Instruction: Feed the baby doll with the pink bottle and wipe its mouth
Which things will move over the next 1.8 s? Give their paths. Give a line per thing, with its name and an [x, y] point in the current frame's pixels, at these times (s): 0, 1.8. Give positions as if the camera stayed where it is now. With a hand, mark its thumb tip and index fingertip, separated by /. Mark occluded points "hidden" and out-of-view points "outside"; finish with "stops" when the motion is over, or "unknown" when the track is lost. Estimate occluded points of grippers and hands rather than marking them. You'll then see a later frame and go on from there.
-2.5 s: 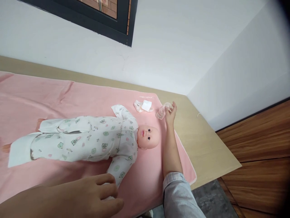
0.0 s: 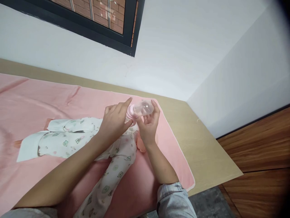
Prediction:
pink baby bottle: [130, 113] [86, 108]
clear plastic bottle cap: [147, 108] [160, 120]
left hand: [132, 117]/[131, 100] [93, 111]/[82, 97]
right hand: [136, 115]/[152, 100] [159, 117]/[164, 116]

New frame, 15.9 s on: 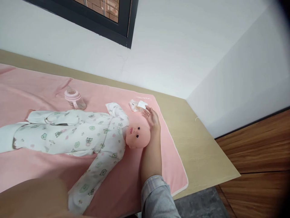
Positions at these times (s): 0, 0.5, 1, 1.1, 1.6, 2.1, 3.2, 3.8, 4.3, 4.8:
white folded wipe: [142, 105] [145, 107] [136, 113] [130, 118] [119, 119] [115, 112] [127, 130] [126, 128] [128, 126] [129, 125]
right hand: [150, 108]/[147, 107] [155, 105]/[152, 105] [140, 111]/[142, 109] [134, 115]/[136, 112] [125, 116]/[119, 119] [126, 114]/[118, 113] [143, 111]/[142, 110] stops

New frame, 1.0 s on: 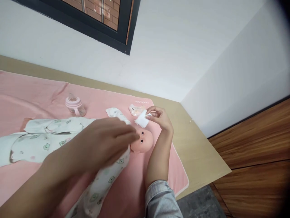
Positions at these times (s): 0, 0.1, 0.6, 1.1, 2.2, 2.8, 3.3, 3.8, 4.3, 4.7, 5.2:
white folded wipe: [142, 119] [138, 124] [128, 126] [124, 119] [133, 136] [131, 133] [133, 132] [134, 130] [135, 135] [135, 133] [133, 132]
left hand: [131, 142]/[139, 144] [130, 126]/[137, 123] [125, 129]/[129, 125] [129, 123]/[129, 121] [132, 136]/[128, 137] [128, 132]/[127, 136] [130, 130]/[132, 133] [130, 128]/[135, 130] [131, 132]/[133, 138] [133, 131]/[135, 136] [130, 131]/[133, 135]
right hand: [146, 117]/[147, 115] [142, 121]/[142, 118] [135, 123]/[129, 125] [136, 121]/[128, 120] [144, 116]/[143, 115] stops

